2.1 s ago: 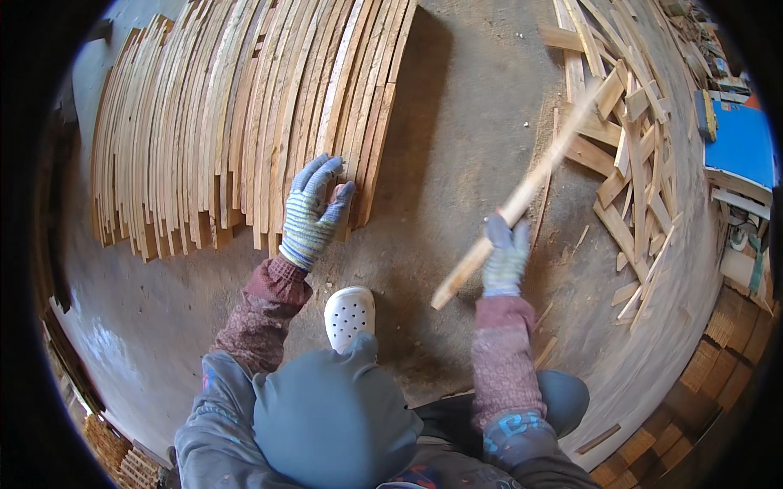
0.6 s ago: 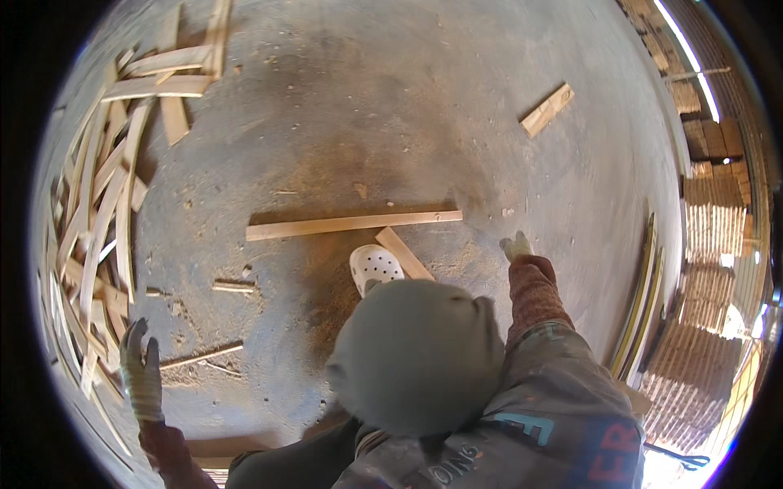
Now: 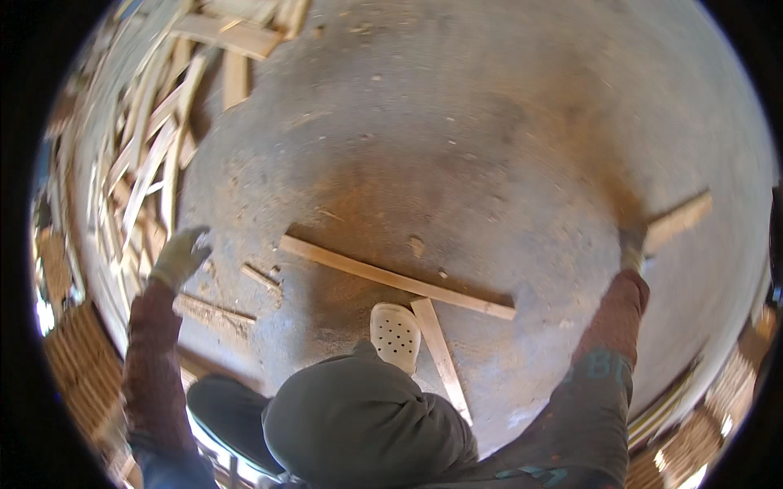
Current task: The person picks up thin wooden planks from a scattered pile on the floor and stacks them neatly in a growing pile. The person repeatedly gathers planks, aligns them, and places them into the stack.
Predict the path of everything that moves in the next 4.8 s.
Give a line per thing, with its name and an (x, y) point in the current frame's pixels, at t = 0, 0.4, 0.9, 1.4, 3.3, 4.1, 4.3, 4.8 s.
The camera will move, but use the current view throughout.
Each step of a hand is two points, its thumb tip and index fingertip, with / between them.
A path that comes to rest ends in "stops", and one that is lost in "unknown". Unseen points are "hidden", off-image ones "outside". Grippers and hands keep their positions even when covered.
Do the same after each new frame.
knotty wooden plank: (674, 222) (676, 207) (417, 194) (163, 221) (137, 338) (127, 294) (129, 293) (126, 311)
narrow wooden strip: (394, 279) (394, 279) (394, 279) (407, 235) hidden hidden hidden hidden
pale wooden plank: hidden hidden (174, 155) (174, 155) (174, 155) (174, 155) (175, 221) (172, 249)
pale wooden plank: hidden hidden hidden hidden (111, 265) (107, 269) (100, 239) (128, 194)
left hand: (210, 251)/(209, 229) (228, 216)/(225, 197) (420, 236)/(410, 213) (190, 246)/(189, 229) (169, 330)/(166, 325) (176, 302)/(157, 302) (180, 308)/(159, 305) (161, 317)/(158, 309)
right hand: (628, 229)/(648, 223) (643, 199)/(644, 201) (401, 327)/(416, 290) (434, 260)/(452, 232) (195, 263)/(194, 248) (123, 238)/(107, 228) (110, 202)/(92, 201) (167, 180)/(139, 150)

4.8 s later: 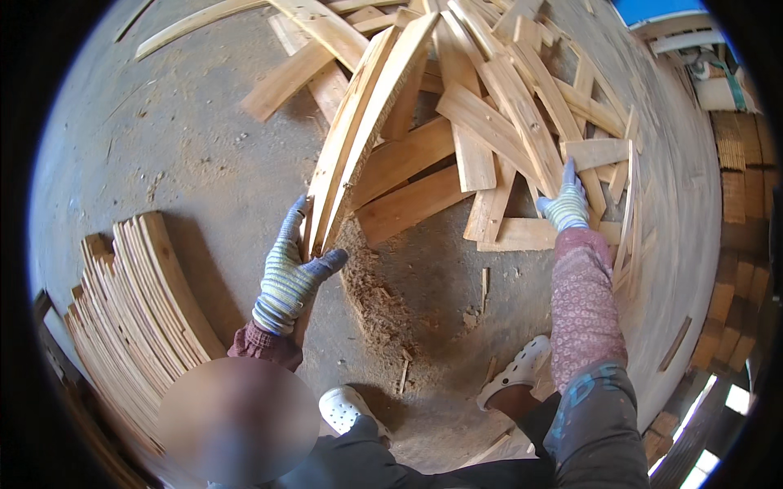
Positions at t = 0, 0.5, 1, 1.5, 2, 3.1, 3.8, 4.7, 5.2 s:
knotty wooden plank: (339, 153) (213, 248) (222, 265) (188, 304) hidden hidden hidden hidden hidden
pale wooden plank: (365, 141) (241, 234) (253, 243) hidden hidden hidden hidden hidden hidden
pale wooden plank: (520, 112) (326, 236) (247, 266) (204, 299) hidden hidden hidden hidden hidden
pale wooden plank: hidden (432, 88) (432, 88) (440, 77) (408, 39) (329, 239) (202, 278) (176, 238) (180, 254)
pale wooden plank: hidden hidden hidden hidden hidden (522, 170) (229, 261) (216, 218) (226, 232)
pale wooden plank: hidden hidden hidden hidden hidden hidden (291, 34) (259, 21) (254, 71)
left hand: (344, 256)/(307, 199) (260, 296)/(232, 265) (289, 308)/(222, 298) (248, 358)/(191, 345) (252, 320)/(213, 297) (328, 301)/(324, 268) (255, 333)/(217, 311) (255, 300)/(221, 262) (265, 301)/(244, 258)
right hand: (535, 205)/(572, 156) (331, 262)/(348, 209) (301, 281)/(311, 264) (440, 146)/(470, 111) (375, 99)/(415, 69) (505, 228)/(518, 205) (260, 346)/(264, 318) (313, 78)/(300, 31) (280, 61)/(314, 53)

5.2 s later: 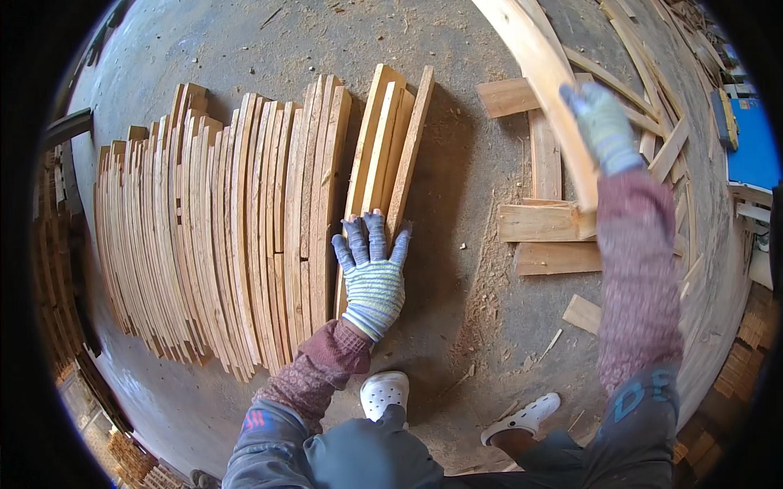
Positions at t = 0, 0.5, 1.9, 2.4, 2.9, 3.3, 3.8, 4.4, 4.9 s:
pale wooden plank: (373, 183) (375, 209) hidden hidden hidden hidden hidden hidden hidden
pale wooden plank: (548, 86) (405, 240) hidden hidden hidden hidden hidden hidden hidden
flat wooden plank: hidden hidden (665, 298) (665, 298) (669, 299) (660, 320) (644, 323) (608, 344) (619, 358)
wide wooden plank: hidden hidden (591, 309) (591, 309) (591, 309) (591, 309) (591, 309) (586, 305) (571, 307)
thin wooden plank: hidden hidden (663, 363) (663, 363) (661, 343) (674, 348) (651, 372) (650, 352) (652, 338)
thin wooden plank: hidden hidden (667, 346) (667, 346) (667, 346) (667, 346) (667, 346) (652, 356) (650, 339)
left hand: (391, 267)/(404, 220) (381, 235)/(359, 183) (350, 195)/(340, 147) (506, 223)/(539, 182) (626, 304)/(655, 282) (610, 335)/(641, 312) (607, 350)/(636, 316) (578, 331)/(613, 312) (588, 373)/(619, 324)
right hand: (555, 89)/(568, 98) (372, 313)/(401, 273) (609, 405)/(615, 393) (630, 359)/(645, 355) (626, 373)/(638, 376) (651, 344)/(655, 357) (617, 372)/(627, 386) (609, 389)/(630, 383) (608, 372)/(634, 373)

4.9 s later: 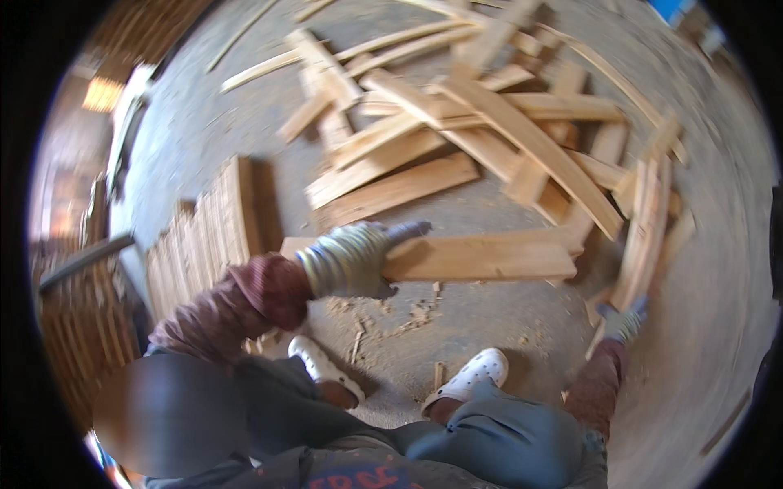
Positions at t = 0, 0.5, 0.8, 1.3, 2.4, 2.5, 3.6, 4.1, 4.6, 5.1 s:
flat wooden plank: (434, 258) (254, 243) (255, 221) hidden hidden hidden hidden hidden hidden hidden
wide wooden plank: (440, 242) (262, 237) (266, 217) hidden hidden hidden hidden hidden hidden hidden
thin wooden plank: (642, 238) (640, 250) (414, 147) (259, 235) hidden hidden hidden hidden hidden hidden
long wooden plank: (538, 149) (538, 149) (538, 149) (538, 149) hidden hidden (523, 147) (640, 156) (646, 202) (634, 269)
long wooden plank: (535, 103) (535, 103) (535, 103) (535, 103) (535, 103) (535, 103) (535, 103) (526, 112) (537, 130) (496, 124)
flat wooden plank: (546, 136) (546, 136) (546, 136) (546, 136) (546, 136) (546, 136) (546, 136) (546, 136) (541, 113) (518, 150)
left hand: (395, 287)/(423, 221) (277, 267)/(263, 260) (285, 271)/(262, 260) (272, 261)/(251, 245) (283, 245)/(280, 226) (279, 250)/(274, 230) (387, 147)/(390, 103) (482, 154)/(476, 109) (518, 199)/(534, 143) (403, 135)/(445, 99)
right hand: (606, 309)/(649, 296) (648, 268)/(650, 264) (457, 207)/(492, 166) (292, 302)/(302, 269) (296, 331)/(296, 317) (294, 334)/(292, 320) (559, 208)/(578, 171) (629, 187)/(644, 188) (641, 216)/(659, 219) (600, 292)/(639, 287)

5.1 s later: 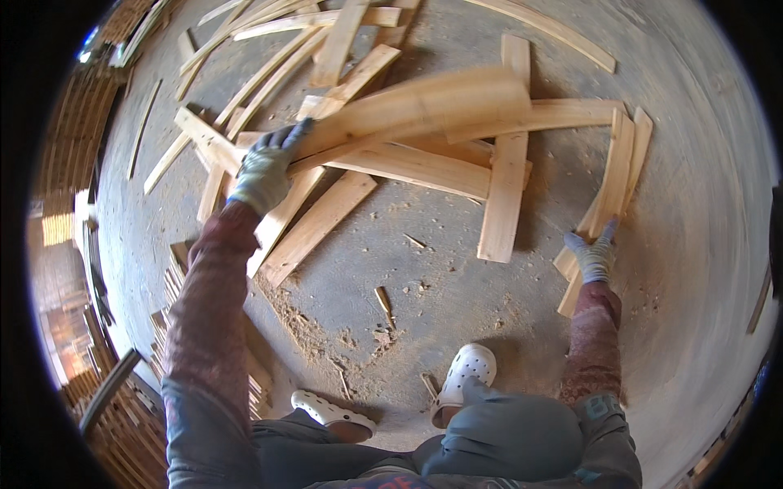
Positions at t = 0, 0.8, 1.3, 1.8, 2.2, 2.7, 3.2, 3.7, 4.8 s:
long wooden plank: (608, 202) (588, 245) (210, 275) (250, 297) (235, 303) hidden hidden hidden hidden
long wooden plank: (398, 112) (303, 194) (209, 308) (236, 296) (227, 295) hidden hidden hidden hidden
flat wooden plank: (422, 132) (313, 224) (212, 309) (236, 298) hidden hidden hidden hidden hidden
flat wooden plank: (626, 189) (623, 234) (284, 224) (264, 282) hidden hidden hidden hidden hidden
rough-edged wooden plank: hidden (318, 140) (318, 140) (318, 140) (318, 140) (349, 150) (391, 177) (352, 144) (249, 283)
wide wooden plank: (284, 220) (284, 220) (284, 220) (284, 220) (284, 220) (284, 220) (307, 209) (342, 219) (239, 306)
reddish wooden plank: (318, 227) (318, 227) (318, 227) (318, 227) (318, 227) (318, 227) (318, 227) (350, 230) (234, 297)
left hand: (298, 175)/(318, 121) (271, 254)/(263, 195) (235, 330)/(238, 317) (253, 329)/(255, 329) (264, 320)/(235, 295) (258, 309)/(231, 279) (309, 240)/(284, 201) (343, 258)/(328, 226) (259, 285)/(219, 269)
right hand: (577, 241)/(620, 219) (603, 255)/(594, 246) (284, 312)/(302, 271) (260, 347)/(269, 302) (254, 296)/(256, 276) (341, 203)/(348, 155) (391, 239)/(407, 209) (347, 213)/(360, 164) (273, 320)/(275, 297)

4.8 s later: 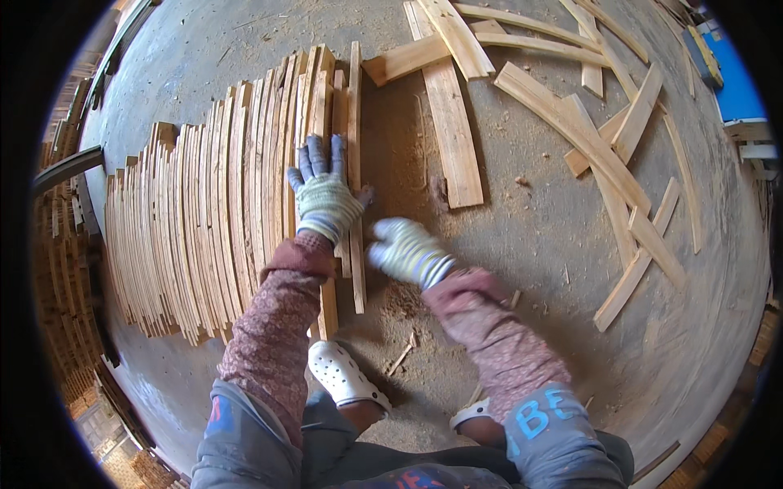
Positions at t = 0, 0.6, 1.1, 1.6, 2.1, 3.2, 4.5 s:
pale wooden plank: (458, 34) (429, 7) (444, 34) (439, 139) (386, 133) (382, 138) hidden
pinkish wooden plank: (449, 112) (449, 112) (449, 112) (419, 152) (373, 145) hidden hidden
short wooden plank: (658, 247) (658, 247) (658, 247) (658, 247) (658, 247) (673, 292) (554, 237)
thin wooden plank: (637, 259) (637, 259) (637, 259) (637, 259) (637, 259) (637, 259) (547, 233)
flat wooden plank: (609, 189) (609, 189) (609, 189) (609, 189) (609, 189) (609, 189) (538, 220)
left hand: (374, 191)/(339, 134) (376, 199)/(351, 143) (373, 200)/(351, 143) (367, 177)/(348, 137) (379, 192)/(350, 136) (357, 183)/(340, 135) (578, 284)/(537, 236)
right hand: (373, 247)/(382, 218) (405, 49)/(449, 23) (444, 102)/(475, 61) (402, 169)/(424, 147) (504, 176)/(522, 149) (661, 284)/(666, 303) (523, 328)/(541, 279)

